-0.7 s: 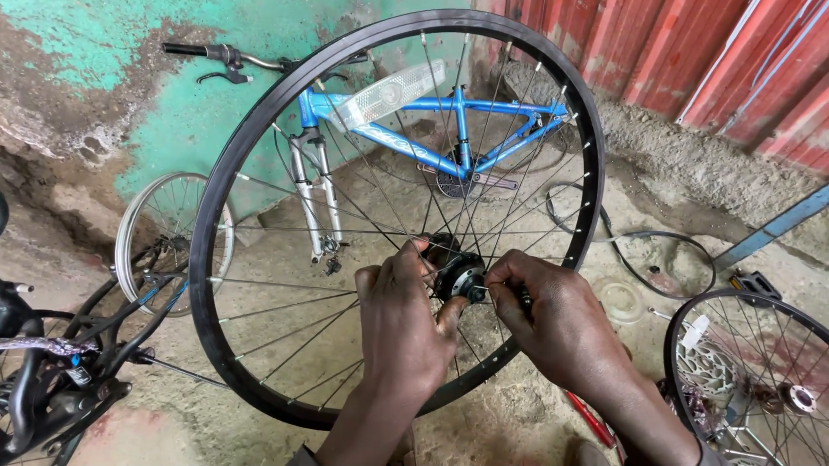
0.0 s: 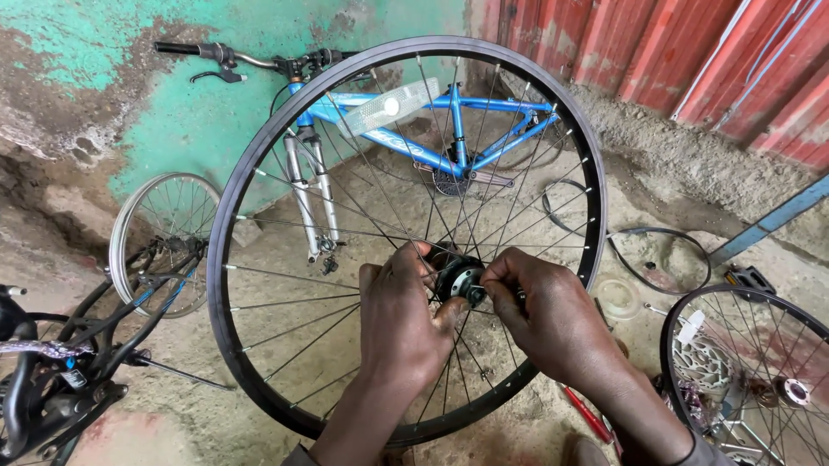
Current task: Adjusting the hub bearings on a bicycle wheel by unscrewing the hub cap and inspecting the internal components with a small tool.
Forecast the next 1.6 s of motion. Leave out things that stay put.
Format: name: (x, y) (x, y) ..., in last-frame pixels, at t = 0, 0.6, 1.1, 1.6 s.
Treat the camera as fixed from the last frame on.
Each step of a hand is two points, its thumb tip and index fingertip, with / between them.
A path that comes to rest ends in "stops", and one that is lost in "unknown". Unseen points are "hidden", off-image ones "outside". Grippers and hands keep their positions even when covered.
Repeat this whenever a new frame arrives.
black-rimmed bicycle wheel with clear reflector: (411, 243) (415, 251) (446, 245) (481, 227)
left hand: (460, 302)/(429, 255) (459, 303)/(432, 261) (461, 271)/(416, 256) (449, 269)/(435, 262)
right hand: (492, 287)/(491, 295) (502, 292)/(497, 296) (466, 302)/(490, 271) (478, 293)/(512, 239)

